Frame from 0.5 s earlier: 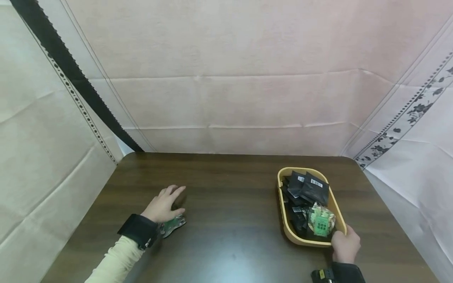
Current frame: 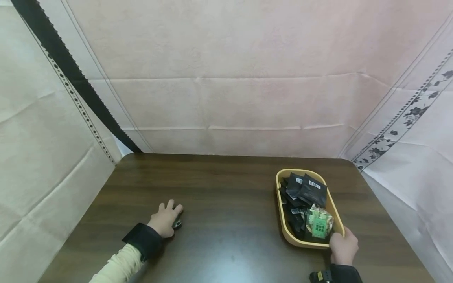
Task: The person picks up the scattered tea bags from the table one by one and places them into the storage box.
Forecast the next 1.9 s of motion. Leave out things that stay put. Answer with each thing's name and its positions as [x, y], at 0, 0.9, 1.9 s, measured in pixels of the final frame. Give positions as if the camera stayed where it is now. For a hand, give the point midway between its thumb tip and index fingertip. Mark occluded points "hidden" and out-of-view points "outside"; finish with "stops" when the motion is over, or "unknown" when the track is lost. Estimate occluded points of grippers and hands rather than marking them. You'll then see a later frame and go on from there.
small dark green tea bag: [176, 224] [260, 181] [299, 177]
left hand: [175, 222] [257, 183] [304, 179]

